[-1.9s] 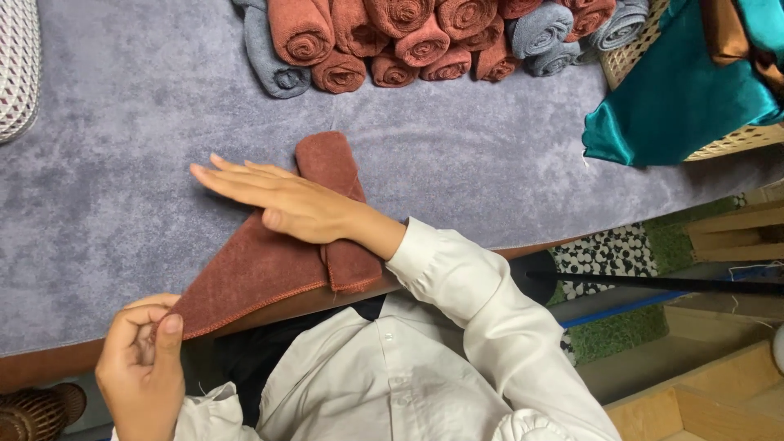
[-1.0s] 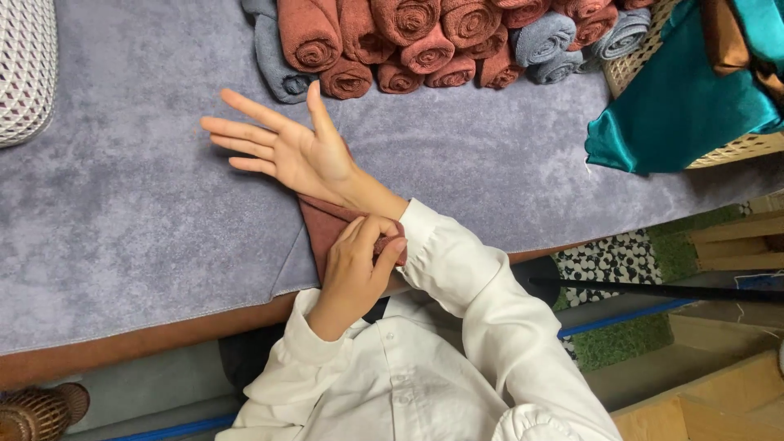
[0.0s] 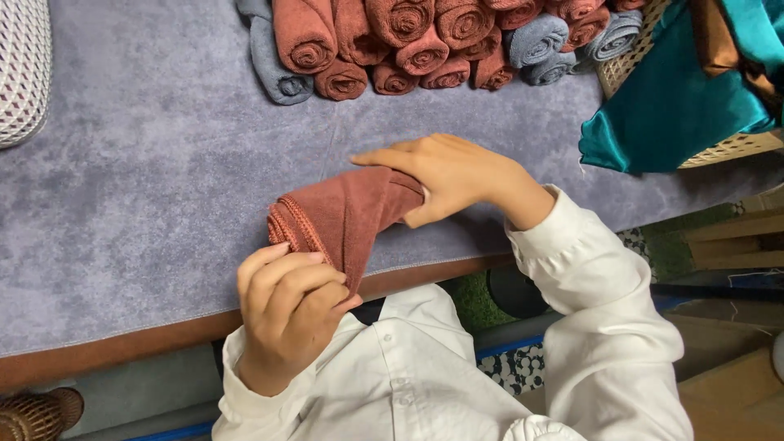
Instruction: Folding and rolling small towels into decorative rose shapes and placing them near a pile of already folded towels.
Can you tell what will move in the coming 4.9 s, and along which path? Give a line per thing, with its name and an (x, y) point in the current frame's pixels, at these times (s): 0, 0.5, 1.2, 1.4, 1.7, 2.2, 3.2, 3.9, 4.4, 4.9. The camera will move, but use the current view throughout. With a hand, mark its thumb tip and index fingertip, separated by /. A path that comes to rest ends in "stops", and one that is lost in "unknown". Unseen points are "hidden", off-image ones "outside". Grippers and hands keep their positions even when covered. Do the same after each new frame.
rust-red towel rolled into a rose: (345, 218) (361, 224) (370, 235) (383, 238) (386, 244) (395, 253) (397, 280) (401, 314) (407, 339) (403, 344)
left hand: (354, 295)/(343, 292) (314, 248)/(318, 249) (371, 259)/(329, 260) (373, 272)/(353, 283) (371, 267)/(345, 273) (379, 270)/(373, 294) (386, 291)/(387, 294) (403, 325)/(410, 319) (417, 324)/(403, 333) (397, 335)/(382, 335)
right hand: (406, 220)/(353, 160) (405, 251)/(362, 208) (403, 281)/(391, 270) (418, 276)/(398, 277) (411, 277)/(413, 286) (418, 287)/(435, 304) (417, 297)/(384, 291) (425, 297)/(403, 295) (428, 336)/(409, 317) (420, 348)/(405, 331)

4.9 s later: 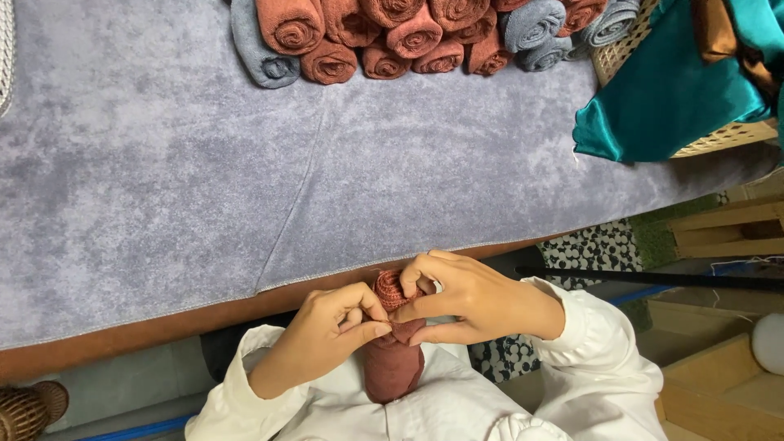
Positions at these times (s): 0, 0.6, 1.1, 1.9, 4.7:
rust-red towel rolled into a rose: (393, 336) (391, 339) (389, 335) (390, 336) outside
left hand: (387, 327)/(372, 327) (387, 318)/(379, 319) (394, 324)/(387, 333) (389, 336)/(393, 268) unknown
right hand: (410, 340)/(395, 323) (400, 328)/(404, 316) (399, 344)/(399, 328) (389, 313)/(378, 286) (464, 221)/(472, 201)

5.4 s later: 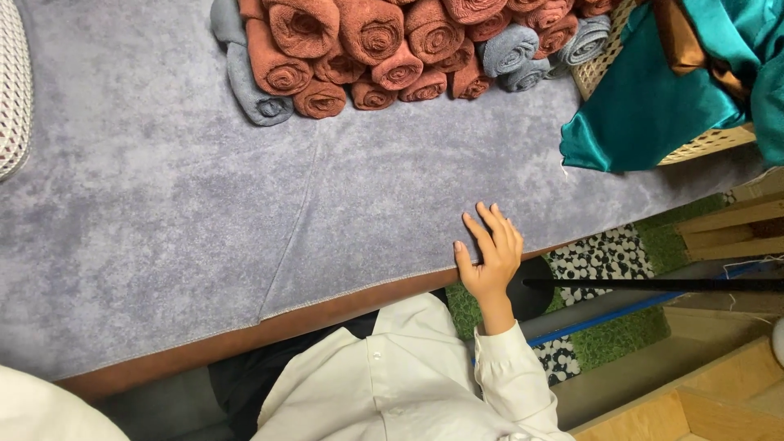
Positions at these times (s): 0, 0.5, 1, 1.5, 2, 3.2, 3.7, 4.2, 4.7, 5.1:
rust-red towel with orange stitching: hidden (146, 213) (358, 281) (425, 251) (404, 253) (456, 338) (397, 290) (341, 244) (353, 230) (350, 231)
right hand: (456, 239)/(463, 218) (434, 294)/(447, 258) (510, 275)/(508, 269) (679, 210)/(682, 195) (527, 200)/(546, 171) (662, 240)/(649, 227) unknown

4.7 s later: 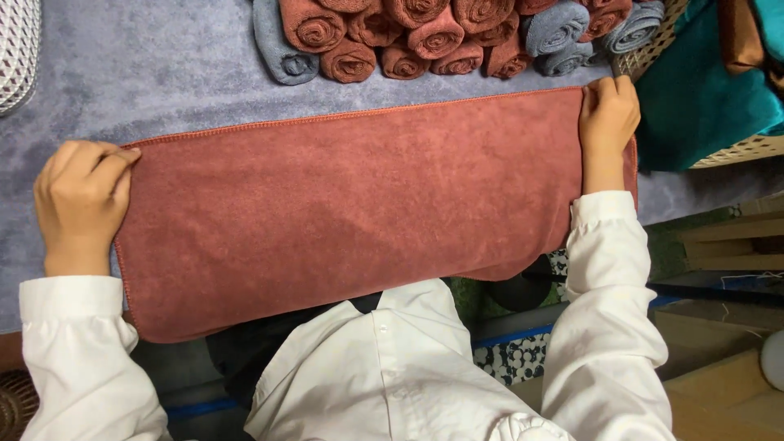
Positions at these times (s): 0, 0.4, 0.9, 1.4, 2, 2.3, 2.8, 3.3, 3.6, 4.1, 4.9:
rust-red towel with orange stitching: (368, 202) (364, 203) (371, 204) (380, 205) (380, 205) (380, 207) (395, 193) (393, 198) (394, 198) (394, 194) (396, 191)
left hand: (125, 153)/(129, 158) (127, 154)/(136, 154) (98, 159)/(128, 150) (114, 153)/(122, 150) (116, 151)/(122, 150) (116, 152)/(123, 151) (105, 146)/(122, 141) (102, 146)/(107, 146) (97, 143)/(105, 141) (116, 142)/(110, 141) (114, 143)/(101, 142)
right hand: (590, 87)/(596, 90) (591, 85)/(593, 89) (438, 249)/(432, 251) (284, 346)/(262, 337) (288, 366)/(254, 339) (292, 385)/(249, 350) (393, 247)/(369, 202) (361, 160)/(366, 134) (366, 136)/(373, 144) (385, 109)/(388, 116) (407, 273)/(414, 272)

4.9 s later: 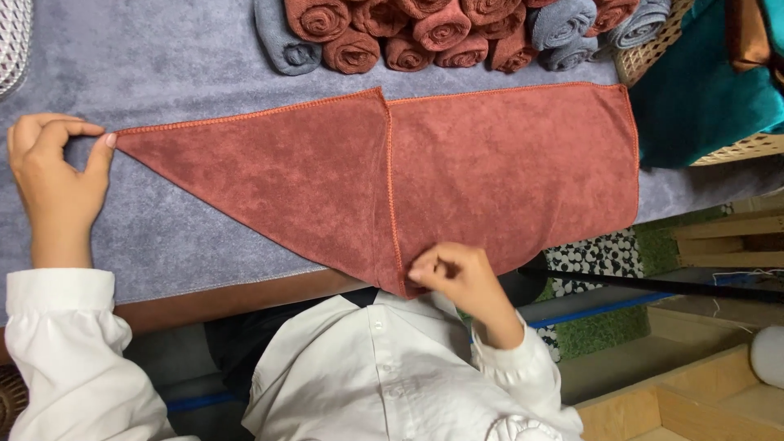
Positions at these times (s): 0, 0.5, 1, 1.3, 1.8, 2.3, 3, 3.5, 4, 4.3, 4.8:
rust-red towel with orange stitching: (398, 186) (397, 190) (398, 190) (402, 191) (408, 187) (404, 188) (403, 177) (400, 182) (415, 200) (422, 178) (404, 168)
left hand: (108, 134)/(95, 133) (101, 131)/(86, 137) (282, 129)/(273, 115) (373, 105)/(370, 93) (377, 98)/(375, 99) (381, 102)/(373, 91) (414, 298)/(423, 293) (413, 303)/(417, 298) (435, 332)/(440, 333) (424, 270)/(426, 250) (382, 148)/(375, 128)
right hand: (409, 270)/(415, 269) (431, 300)/(436, 305) (425, 309)/(432, 312) (429, 315)/(435, 315) (441, 310)/(443, 322) (415, 299)/(431, 310) (581, 255)/(567, 248) (626, 253)/(620, 259) (660, 268)/(666, 265) (748, 182)/(750, 177) (641, 78)/(641, 74)

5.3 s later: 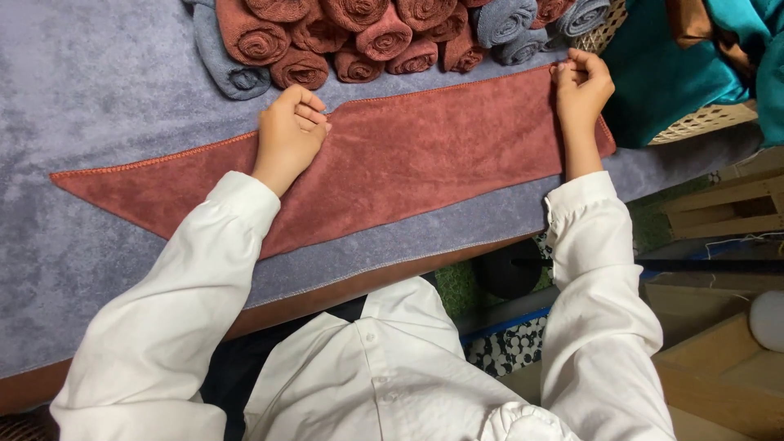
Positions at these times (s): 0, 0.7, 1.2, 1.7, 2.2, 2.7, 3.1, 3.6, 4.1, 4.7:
rust-red towel with orange stitching: (361, 165) (361, 163) (361, 163) (360, 171) (360, 172) (389, 241) (368, 216) (358, 210) (340, 216) (295, 222)
left hand: (326, 126)/(321, 112) (362, 240)/(367, 185) (266, 260)/(267, 247) (261, 265)/(266, 264) (249, 260)/(260, 256) (128, 305)/(129, 294) (139, 215)/(143, 207) (129, 328)/(98, 282) unknown
right hand: (564, 63)/(568, 49) (546, 134)/(552, 98) (569, 183)/(567, 166) (590, 166)/(584, 158) (604, 162)/(596, 144) (753, 154)/(738, 153) (627, 109)/(628, 107) (574, 162)/(590, 178) (546, 183)/(545, 177) (516, 209)/(538, 200)

